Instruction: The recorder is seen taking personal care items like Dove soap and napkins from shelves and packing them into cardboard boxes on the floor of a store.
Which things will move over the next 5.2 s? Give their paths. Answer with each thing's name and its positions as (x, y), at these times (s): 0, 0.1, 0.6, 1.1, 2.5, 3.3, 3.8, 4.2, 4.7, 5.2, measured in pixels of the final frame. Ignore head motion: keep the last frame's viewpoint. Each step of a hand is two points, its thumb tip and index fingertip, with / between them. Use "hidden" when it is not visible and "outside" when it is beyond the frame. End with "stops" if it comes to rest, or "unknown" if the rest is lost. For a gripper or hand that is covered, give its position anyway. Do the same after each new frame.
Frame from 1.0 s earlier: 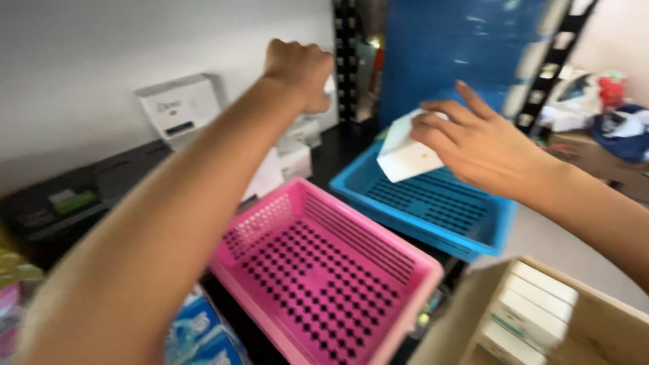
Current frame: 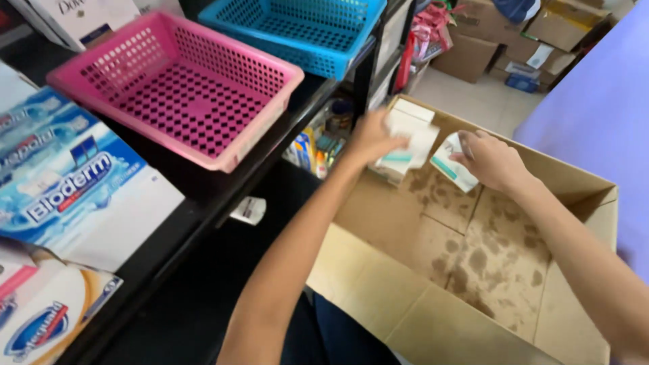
white and teal Dove soap box: (453, 162) (448, 156) (393, 154) (397, 143) (392, 136) (378, 135) (388, 144) (385, 154) (347, 135) hidden
white and teal Dove soap box: (408, 147) (400, 169) (389, 195) (376, 172) (378, 161) (381, 163) (384, 168) (380, 177) (339, 158) hidden
left hand: (409, 144)/(395, 123) (398, 174)/(389, 148) (379, 179)/(380, 174) (397, 191)/(398, 182) (399, 172)/(399, 173) (383, 161)/(382, 160) (374, 166)/(382, 144) (373, 168)/(381, 150) outside outside
right hand: (450, 156)/(459, 135) (446, 152)/(456, 130) (392, 153)/(394, 139) (409, 153)/(415, 143) (405, 149)/(408, 148) (366, 144)/(367, 115) (388, 141)/(379, 127) (393, 174)/(389, 159) outside outside

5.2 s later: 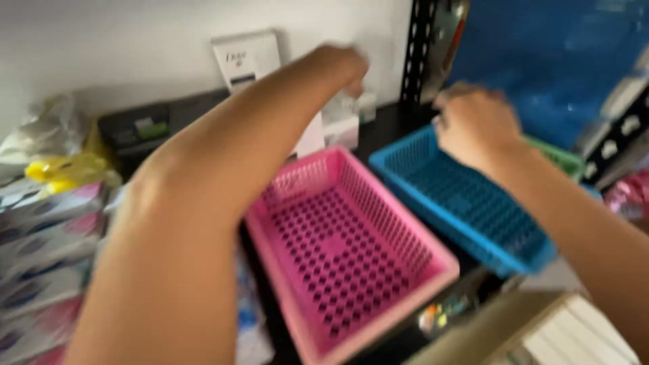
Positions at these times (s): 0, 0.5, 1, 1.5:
white and teal Dove soap box: (359, 105) (359, 105) (355, 86) (352, 92)
left hand: (365, 89)/(362, 76) (332, 113)/(326, 94) (330, 89)/(325, 84) (330, 86)/(326, 73)
right hand: (440, 121)/(440, 106) (390, 106)/(387, 91) (360, 113)/(342, 88) (356, 94)/(359, 71)

